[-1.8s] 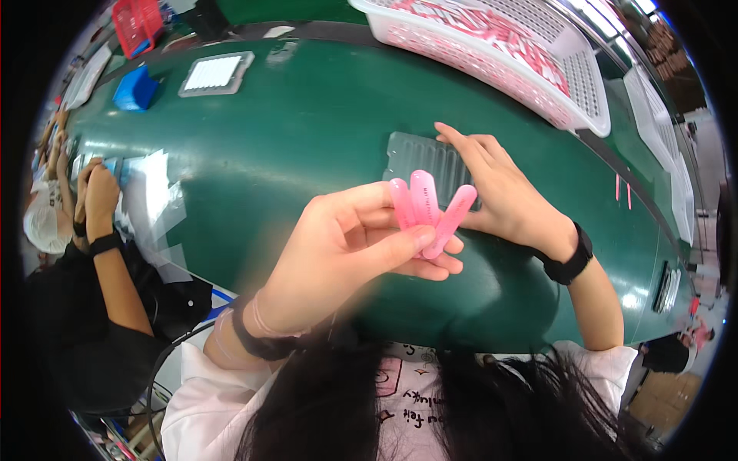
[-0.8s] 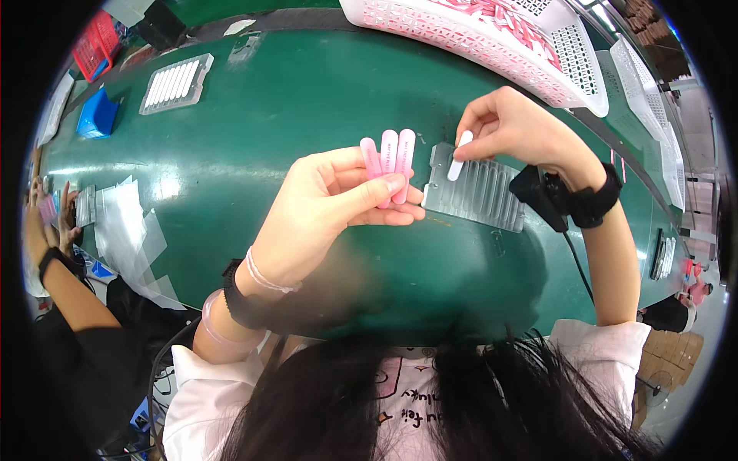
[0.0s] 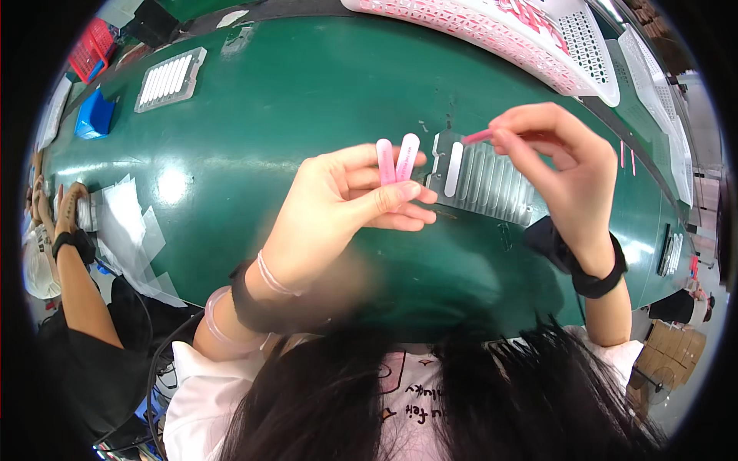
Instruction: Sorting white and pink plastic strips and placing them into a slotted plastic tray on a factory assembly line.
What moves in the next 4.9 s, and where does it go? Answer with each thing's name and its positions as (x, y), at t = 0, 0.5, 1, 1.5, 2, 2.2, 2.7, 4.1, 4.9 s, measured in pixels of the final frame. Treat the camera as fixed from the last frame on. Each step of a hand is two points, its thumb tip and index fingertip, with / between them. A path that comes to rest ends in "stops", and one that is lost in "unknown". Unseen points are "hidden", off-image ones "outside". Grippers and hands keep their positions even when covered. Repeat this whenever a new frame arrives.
bunch of pink and white strips: (397, 164) (422, 190) (429, 200) (422, 196) (424, 201) (414, 196) (462, 246) hidden hidden
pink and white plastic strip: (482, 136) (468, 166) stops
pink and white plastic strip: hidden hidden (476, 204) (482, 157) (477, 166) stops
pink and white plastic strip: hidden hidden hidden hidden (464, 194) (494, 158) (486, 164) stops
left hand: (419, 185)/(424, 166) (421, 183)/(430, 184) (435, 196)/(441, 199) (426, 198)/(431, 201) (436, 209)/(445, 200) (429, 198)/(437, 179) (465, 238)/(475, 253) (461, 6)/outside (499, 14)/(503, 4)
right hand: (503, 146)/(502, 135) (473, 204)/(471, 179) (509, 175)/(495, 168) (498, 198)/(492, 182) (494, 186)/(494, 174) (512, 185)/(507, 162) (483, 225)/(473, 190) (489, 202)/(506, 113) (486, 199)/(493, 116)

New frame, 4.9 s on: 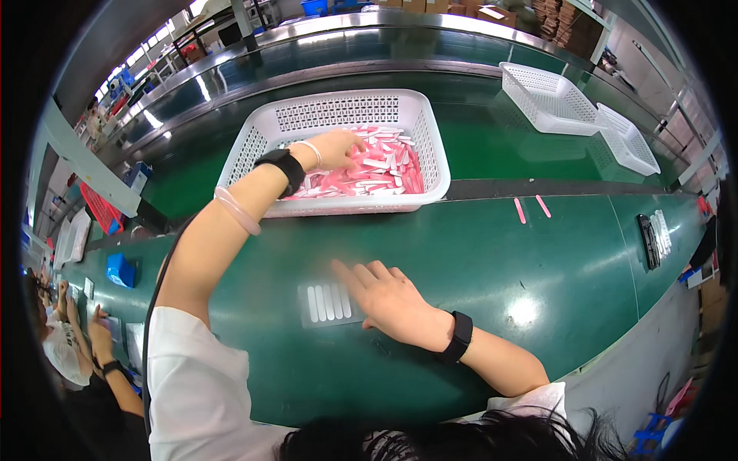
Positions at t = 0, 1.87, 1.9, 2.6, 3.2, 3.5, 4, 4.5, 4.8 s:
bunch of pink and white strips: hidden (314, 324) (315, 324) (291, 311) (314, 328) (313, 329) (317, 335) (323, 341) (322, 341)
pink and white plastic strip: hidden (339, 315) (339, 315) (365, 285) (341, 298) stops
left hand: (352, 167)/(356, 153) (318, 337)/(330, 320) (317, 336)/(330, 317) (297, 322)/(303, 305) (317, 343)/(324, 326) (316, 341)/(324, 325) (320, 348)/(328, 331) (324, 351)/(333, 333) (322, 351)/(334, 330)
right hand: (374, 320)/(342, 265) (340, 318)/(334, 294) (340, 319)/(332, 293) (364, 275)/(369, 269) (339, 308)/(339, 283) (350, 289)/(349, 280) (382, 323)/(366, 307) (339, 321)/(332, 305) (348, 296)/(347, 287)

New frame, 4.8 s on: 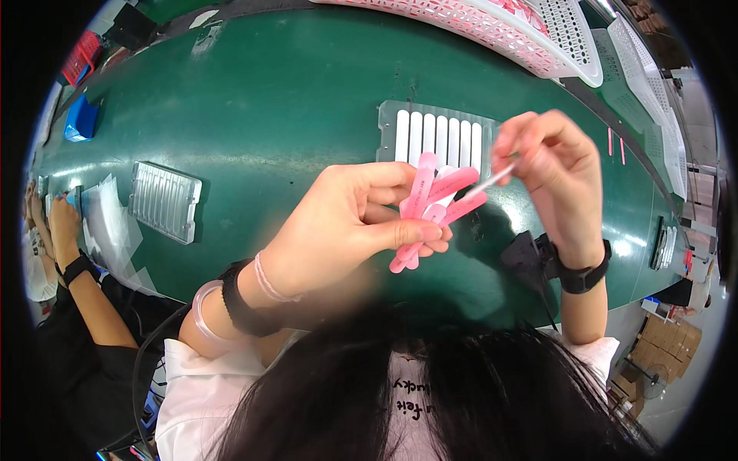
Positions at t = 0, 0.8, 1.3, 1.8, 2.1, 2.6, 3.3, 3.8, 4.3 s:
clear slotted plastic tray: (438, 139) (440, 144) (219, 85) (136, 93) (136, 93) (136, 93) hidden hidden hidden
clear slotted plastic tray: (165, 202) (165, 202) (165, 202) (151, 199) (227, 132) (469, 156) (460, 156) stops
bunch of pink and white strips: (427, 207) (419, 208) (427, 254) (417, 340) (436, 277) (408, 194) (386, 176) (392, 185) (387, 178)
pink and white plastic strip: (492, 180) (486, 151) hidden hidden hidden hidden hidden hidden hidden
pink and white plastic strip: hidden hidden hidden hidden hidden hidden (431, 129) (427, 156) (427, 156)
left hand: (433, 227)/(444, 193) (429, 227)/(437, 197) (418, 286)/(459, 244) (397, 369)/(446, 351) (406, 309)/(442, 275) (420, 208)/(429, 182) (393, 188)/(405, 164) (403, 199)/(415, 178) (398, 188)/(409, 165)
right hand: (521, 152)/(514, 135) (495, 191)/(496, 91) (265, 103)/(254, 7) (178, 222)/(134, 165) (270, 152)/(213, 87) (483, 187)/(471, 127) (439, 127)/(438, 111) (440, 167)/(427, 125) (490, 132)/(477, 119)

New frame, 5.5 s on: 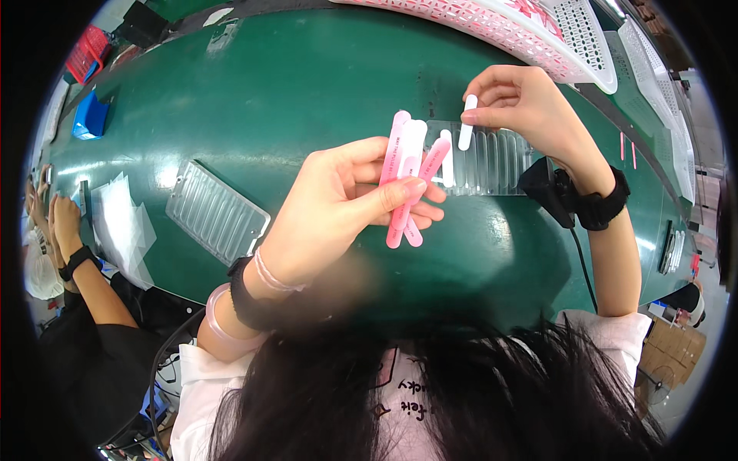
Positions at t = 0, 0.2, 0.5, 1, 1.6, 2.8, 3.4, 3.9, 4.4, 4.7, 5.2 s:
bunch of pink and white strips: (410, 176) (410, 175) (411, 182) (406, 180) (410, 184) (369, 142) (398, 154) (403, 155) (404, 165) (402, 163) (411, 179)
pink and white plastic strip: (467, 122) (458, 156) stops
pink and white plastic strip: hidden hidden (439, 188) (470, 138) (467, 157) stops
pink and white plastic strip: hidden hidden hidden hidden (487, 135) (480, 157) stops
pink and white plastic strip: hidden hidden hidden hidden hidden hidden (475, 172) (430, 159) (505, 124) (487, 156) (488, 157)
right hand: (469, 116)/(475, 109) (471, 135)/(477, 108) (462, 175)/(447, 140) (479, 138)/(478, 114) (516, 127)/(510, 120) (404, 214)/(409, 213) (468, 199)/(462, 200) (433, 187)/(458, 183) (521, 152)/(521, 139) (511, 199)/(500, 179) (492, 151)/(482, 137)

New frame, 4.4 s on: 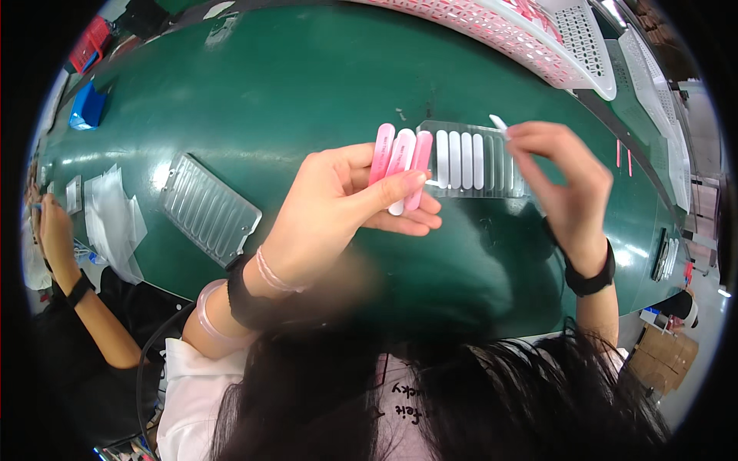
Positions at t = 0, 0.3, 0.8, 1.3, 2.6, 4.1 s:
clear slotted plastic tray: (473, 160) (473, 160) (473, 160) (473, 160) (473, 160) (356, 80)
bunch of pink and white strips: (400, 166) (398, 164) (406, 181) (405, 172) (427, 191) (431, 227)
pink and white plastic strip: (503, 128) (484, 159) stops
pink and white plastic strip: hidden hidden (459, 180) (497, 142) hidden (379, 81)
left hand: (413, 167)/(422, 172) (413, 165)/(423, 172) (431, 194)/(440, 196) (415, 176)/(427, 174) (429, 191)/(447, 190) (431, 228)/(452, 220)
right hand: (518, 156)/(519, 143) (506, 203)/(496, 183) (489, 154)/(480, 140) (506, 143)/(499, 116) (494, 181)/(490, 154) (420, 121)/(419, 14)

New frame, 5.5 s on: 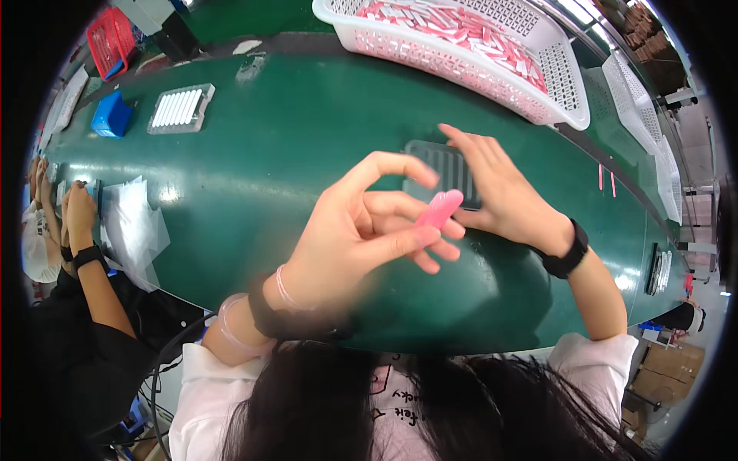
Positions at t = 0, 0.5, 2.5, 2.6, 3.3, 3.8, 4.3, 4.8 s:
clear slotted plastic tray: (442, 174) (467, 195) stops
bunch of pink and white strips: (438, 212) (430, 212) (415, 194) (412, 199) (436, 217) hidden hidden hidden
pink and white plastic strip: hidden hidden (463, 180) (537, 153) (604, 169) stops
pink and white plastic strip: hidden hidden hidden hidden hidden (460, 169) (454, 187) (465, 194)
left hand: (429, 227)/(444, 187) (429, 219)/(437, 197) (425, 205)/(427, 186) (416, 203)/(422, 186) (423, 210)/(437, 215) (419, 209)/(437, 213) unknown
right hand: (455, 209)/(447, 130) (455, 211)/(444, 172) (492, 172)/(479, 162) (558, 147)/(548, 143) (476, 203)/(460, 173) (470, 170)/(470, 170) (462, 189)/(455, 150) (482, 229)/(482, 148)

